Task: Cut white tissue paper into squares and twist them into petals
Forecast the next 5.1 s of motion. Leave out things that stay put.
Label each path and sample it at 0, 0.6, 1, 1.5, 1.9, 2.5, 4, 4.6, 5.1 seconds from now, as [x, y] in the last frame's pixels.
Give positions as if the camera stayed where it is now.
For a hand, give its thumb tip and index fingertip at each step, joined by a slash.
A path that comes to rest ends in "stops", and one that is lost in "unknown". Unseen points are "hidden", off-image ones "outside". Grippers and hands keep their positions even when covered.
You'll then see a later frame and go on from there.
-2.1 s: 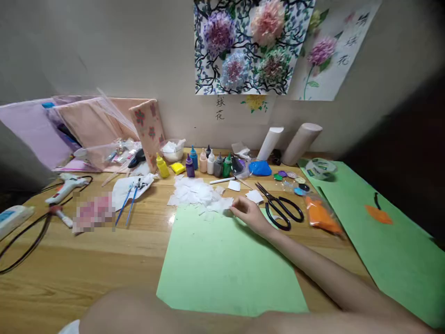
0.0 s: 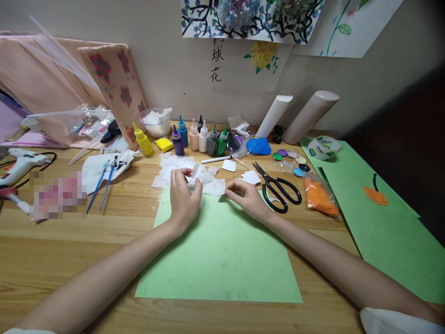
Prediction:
left hand: [198, 180]/[197, 177] [215, 190]/[215, 187] [219, 194]/[219, 196] [220, 195]/[218, 199] [220, 195]/[219, 197] [199, 179]/[200, 186] [218, 194]/[215, 199] [202, 181]/[200, 187] [218, 190]/[219, 191]

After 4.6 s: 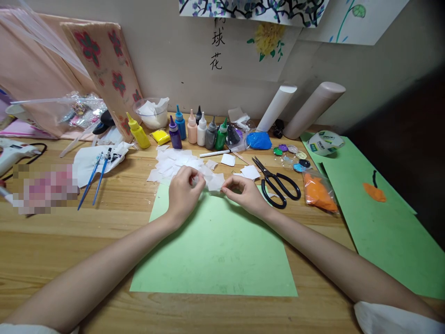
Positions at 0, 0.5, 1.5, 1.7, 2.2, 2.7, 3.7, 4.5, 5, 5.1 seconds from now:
left hand: [200, 175]/[198, 181] [215, 185]/[217, 185] [217, 187]/[218, 188] [217, 187]/[218, 188] [217, 187]/[218, 189] [187, 164]/[193, 167] [213, 182]/[216, 181] [210, 181]/[211, 184] [220, 194]/[217, 195] [221, 194]/[215, 198]
right hand: [222, 189]/[223, 191] [221, 187]/[221, 189] [221, 189]/[219, 188] [221, 189]/[219, 189] [222, 189]/[221, 190] [226, 183]/[222, 182] [224, 184]/[222, 180] [226, 187]/[226, 191] stops

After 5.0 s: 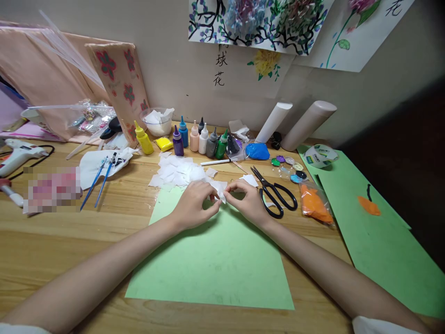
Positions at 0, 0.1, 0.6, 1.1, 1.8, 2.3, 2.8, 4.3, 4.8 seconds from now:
layered white tissue piece: [220, 191] [219, 191] [218, 191] [222, 190] [219, 191] [218, 196] [228, 187] [220, 192] [220, 191]
white tissue square: hidden hidden hidden hidden hidden hidden [213, 195] [221, 221] [221, 221]
left hand: [220, 201]/[216, 202] [220, 201]/[215, 205] [219, 196]/[213, 203] [215, 189]/[208, 200] [219, 194]/[212, 203] [216, 191]/[209, 206] [212, 190]/[204, 201] [215, 197]/[217, 195] [216, 198]/[213, 201]
right hand: [224, 193]/[226, 194] [224, 195]/[226, 196] [219, 200]/[222, 199] [234, 184]/[233, 188] [224, 193]/[224, 193] [223, 197]/[225, 198] [233, 187]/[232, 191] [221, 196]/[216, 206] [222, 195]/[222, 209]

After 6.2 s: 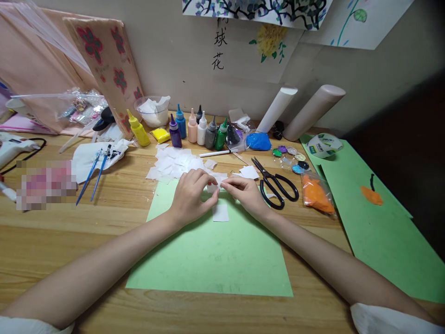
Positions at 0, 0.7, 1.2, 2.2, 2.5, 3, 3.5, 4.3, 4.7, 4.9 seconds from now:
left hand: [216, 188]/[214, 184] [214, 188]/[210, 191] [214, 189]/[210, 192] [210, 183]/[208, 185] [187, 167]/[185, 168] [218, 187]/[216, 185] stops
right hand: [221, 185]/[218, 189] [219, 189]/[214, 192] [219, 191]/[214, 191] [224, 182]/[227, 187] [227, 177]/[230, 183] [220, 184]/[217, 188] stops

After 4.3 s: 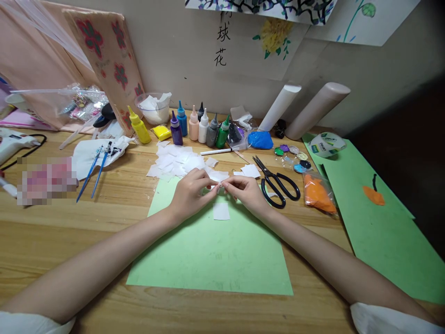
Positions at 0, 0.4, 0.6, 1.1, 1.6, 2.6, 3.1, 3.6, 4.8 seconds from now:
left hand: [219, 186]/[219, 186] [219, 187]/[219, 187] [219, 187]/[219, 187] [219, 188]/[220, 186] [218, 185]/[217, 183] [193, 168]/[196, 159] [204, 183]/[208, 179] [208, 177]/[210, 178] [218, 185]/[219, 189]
right hand: [222, 184]/[217, 187] [222, 185]/[218, 187] [222, 186]/[218, 187] [221, 188]/[219, 188] [221, 187]/[223, 190] [223, 181]/[224, 176] [220, 192]/[221, 188] [221, 194]/[219, 193] [227, 179]/[226, 186]

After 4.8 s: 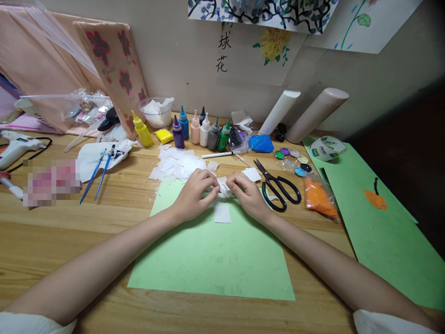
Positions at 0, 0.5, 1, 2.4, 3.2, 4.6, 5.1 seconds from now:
left hand: [219, 188]/[220, 192] [219, 187]/[218, 189] [220, 188]/[219, 190] [219, 188]/[215, 188] [219, 190]/[215, 191] [221, 193]/[218, 193] [210, 185]/[210, 188]
right hand: [228, 182]/[228, 189] [219, 196]/[222, 193] [224, 191]/[221, 194] [223, 188]/[218, 193] [222, 190]/[216, 194] [223, 192]/[220, 197] [226, 186]/[224, 190]

